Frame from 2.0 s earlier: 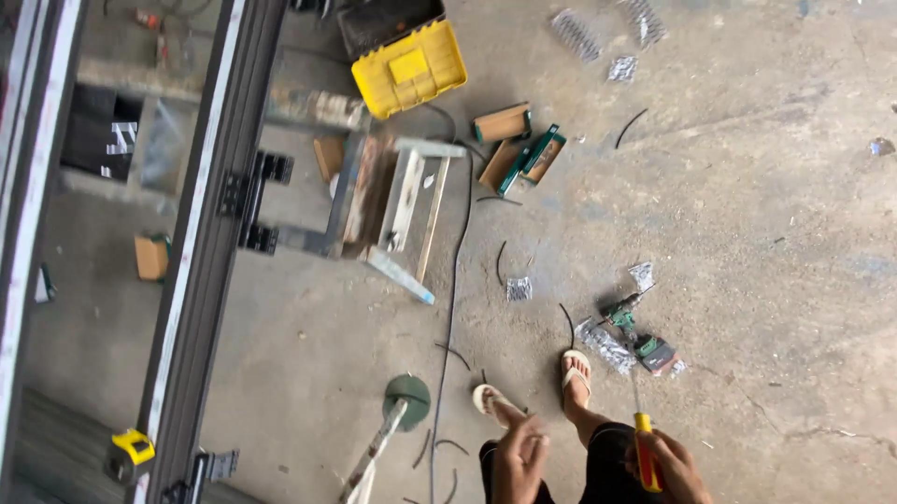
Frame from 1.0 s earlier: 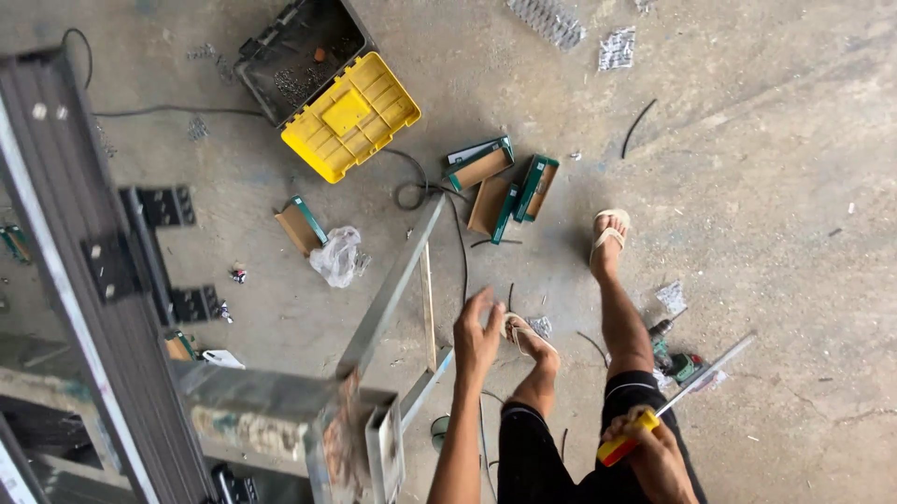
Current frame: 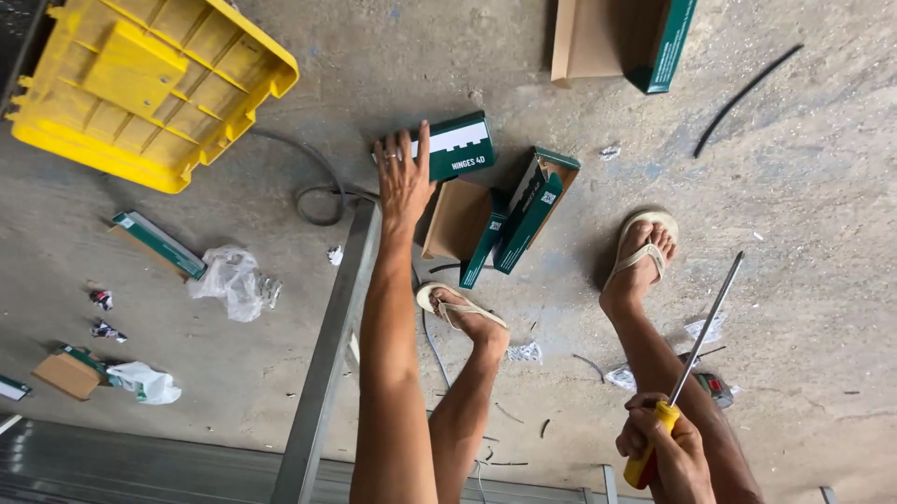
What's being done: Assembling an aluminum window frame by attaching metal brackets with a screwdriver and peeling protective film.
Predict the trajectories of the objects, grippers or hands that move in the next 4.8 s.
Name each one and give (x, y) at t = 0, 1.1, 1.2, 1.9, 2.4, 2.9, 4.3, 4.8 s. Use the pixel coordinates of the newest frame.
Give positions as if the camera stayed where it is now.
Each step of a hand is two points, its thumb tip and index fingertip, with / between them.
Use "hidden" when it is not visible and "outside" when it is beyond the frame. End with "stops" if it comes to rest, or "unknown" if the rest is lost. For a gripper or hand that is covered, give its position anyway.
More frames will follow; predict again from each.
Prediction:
yellow-handled screwdriver: (678, 389) (651, 384) (653, 379) (666, 386) (726, 294) (701, 165) (718, 182) (718, 182)
green and white hinges box: (446, 148) (440, 147) (438, 143) (439, 151) (439, 151) (439, 151) (376, 133) (406, 128)
plastic-wrapped black hinge: hidden hidden hidden (459, 168) (487, 317) (466, 258) (464, 231) (464, 231)
small clear bag of metal plates: hidden hidden hidden hidden hidden hidden (399, 154) (606, 200)
left hand: (438, 179)/(423, 124) (417, 201)/(425, 194) (426, 186)/(422, 182) (466, 184)/(443, 160) (474, 299)/(487, 293) (459, 238)/(451, 238) (375, 176)/(333, 160) (594, 218)/(581, 209)
right hand: (634, 407)/(633, 407) (614, 405)/(608, 403) (616, 404)/(609, 402) (625, 405)/(619, 405) (681, 297)/(687, 319) (679, 203)/(691, 189) (416, 144)/(425, 140) (587, 211)/(580, 188)

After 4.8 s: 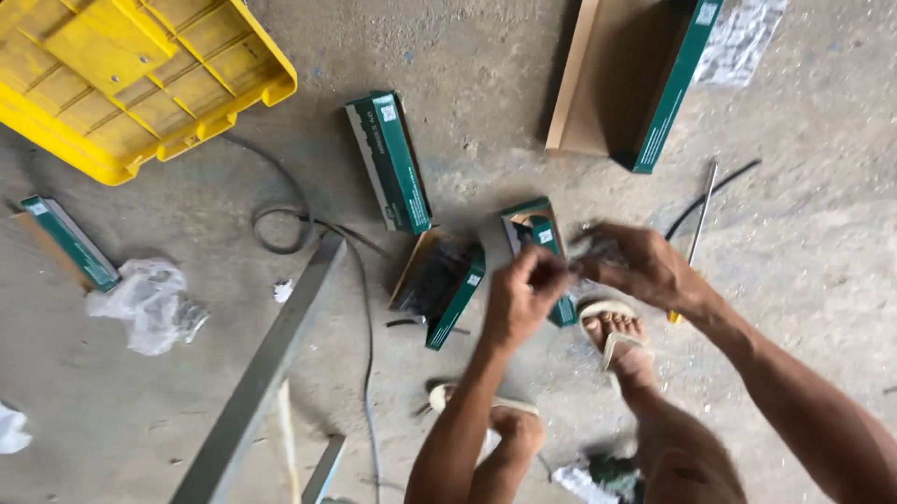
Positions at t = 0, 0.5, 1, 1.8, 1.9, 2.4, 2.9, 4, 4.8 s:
small clear bag of metal plates: (590, 258) (569, 272) (586, 269) (617, 288) (620, 287) (571, 254) (571, 251) (566, 240) (571, 255)
left hand: (578, 273)/(564, 264) (553, 318)/(545, 307) (522, 267)/(514, 253) (600, 319)/(599, 319) (602, 329)/(603, 330) (533, 283)/(544, 280) (531, 287)/(540, 294) (568, 271)/(558, 264) (559, 288)/(547, 278)
right hand: (571, 266)/(564, 244) (555, 261)/(557, 259) (578, 263)/(581, 254) (590, 259)/(594, 266) (602, 247)/(604, 256) (581, 252)/(578, 235) (590, 239)/(579, 228) (567, 261)/(557, 250) (579, 268)/(576, 269)

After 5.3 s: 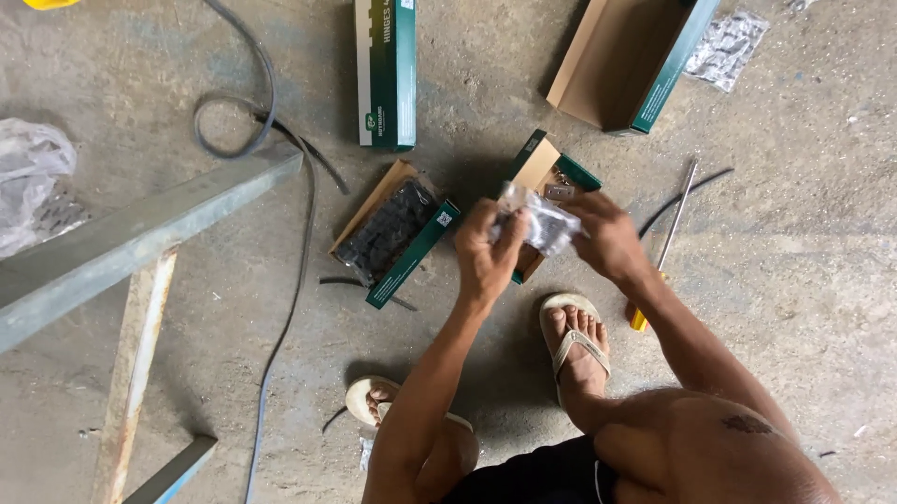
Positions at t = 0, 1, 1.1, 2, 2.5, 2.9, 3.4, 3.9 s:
plastic-wrapped black hinge: (387, 228) (399, 222) (400, 222) outside hidden hidden hidden hidden
small clear bag of metal plates: (540, 220) (578, 149) (578, 149) (578, 149) (578, 149) hidden hidden hidden
left hand: (522, 208)/(514, 227) (387, 244)/(376, 215) (376, 242)/(372, 212) unknown
right hand: (562, 224)/(557, 219) (593, 259)/(580, 254) (584, 266)/(569, 259) outside unknown

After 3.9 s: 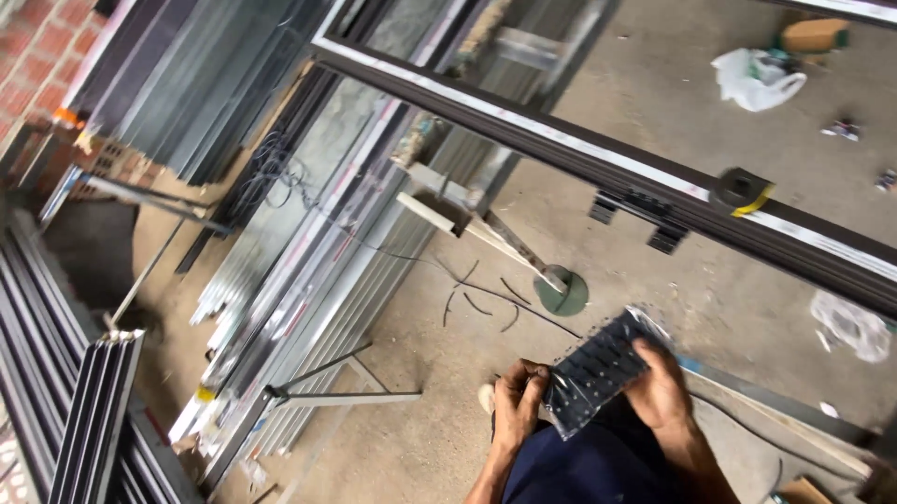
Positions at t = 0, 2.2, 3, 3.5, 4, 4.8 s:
plastic-wrapped black hinge: (605, 370) (875, 287) (875, 261) hidden hidden hidden
flat utility knife blade: hidden hidden hidden hidden (447, 187) (326, 106)
right hand: (636, 345)/(628, 327) outside/(880, 360) outside/(868, 342) (569, 247)/(567, 247) (436, 192)/(434, 203) (326, 128)/(332, 106)

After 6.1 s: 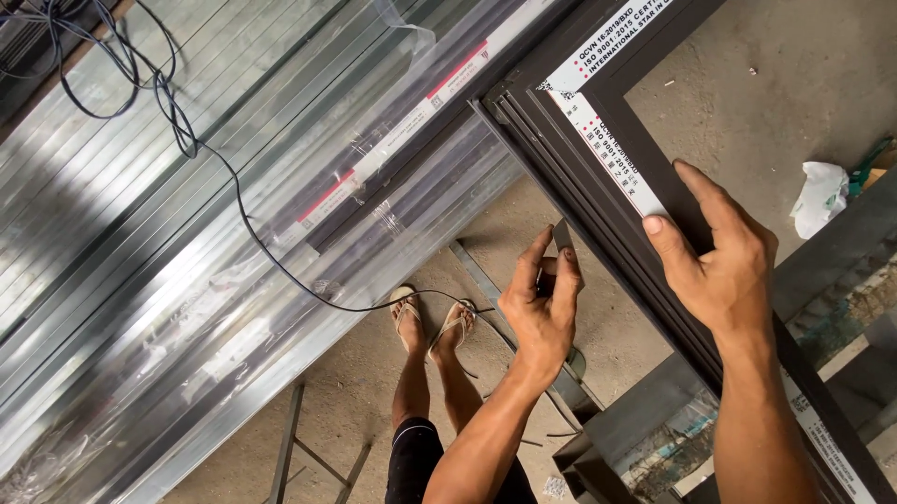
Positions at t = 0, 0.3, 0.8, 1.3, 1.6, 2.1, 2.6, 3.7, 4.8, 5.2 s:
flat utility knife blade: (562, 235) (564, 234) (565, 237) (569, 233) (572, 233) (598, 265) (630, 302) (569, 231) (611, 281) (627, 301)
left hand: (569, 258)/(549, 230) (570, 258)/(552, 229) (573, 262)/(551, 245) (575, 258)/(562, 236) (578, 257)/(563, 235) (602, 293)/(588, 268) (634, 328)/(626, 310) (576, 257)/(559, 235) (617, 307)/(607, 287) (630, 327)/(622, 306)
right hand: (653, 222)/(680, 167) (654, 223)/(680, 168) (654, 222)/(683, 171) (655, 224)/(688, 167) (653, 225)/(689, 163) (653, 223)/(690, 164) (616, 241)/(685, 147) (639, 233)/(687, 155) stops

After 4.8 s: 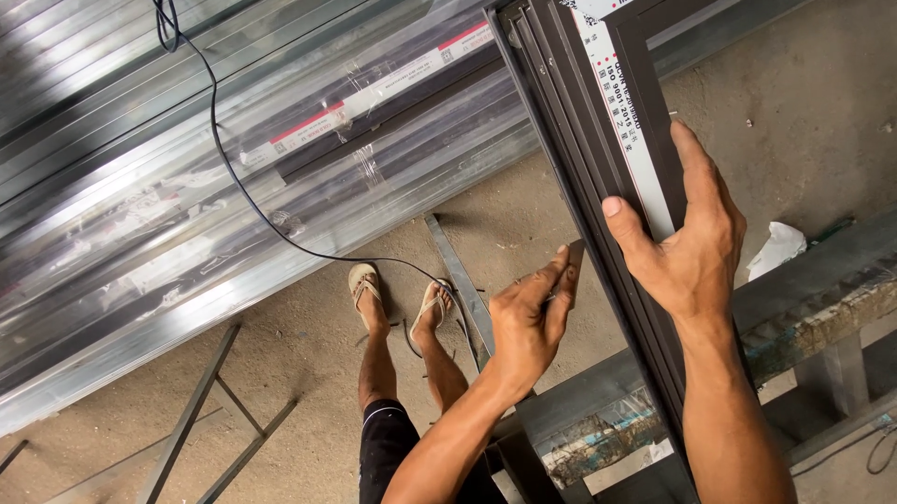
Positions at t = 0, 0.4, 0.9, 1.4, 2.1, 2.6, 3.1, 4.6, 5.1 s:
small metal bracket plate: hidden hidden hidden hidden hidden (435, 219) (511, 169) (584, 332) (572, 328)
flat utility knife blade: (575, 253) (585, 276) (601, 309) (605, 326) (477, 309) (518, 304) (564, 217) (538, 307) (534, 298)
left hand: (574, 281)/(569, 259) (582, 303)/(579, 282) (598, 333)/(595, 313) (600, 349)/(598, 333) (474, 295)/(480, 302) (482, 214)/(490, 212) (509, 126)/(555, 134) (623, 319)/(604, 307) (605, 323)/(601, 301)
right hand: (614, 201)/(681, 126) (613, 198)/(681, 127) (617, 202)/(683, 130) (615, 203)/(681, 131) (478, 330)/(459, 320) (524, 323)/(519, 310) (567, 250)/(560, 227) (515, 305)/(541, 318) (508, 301)/(535, 314)

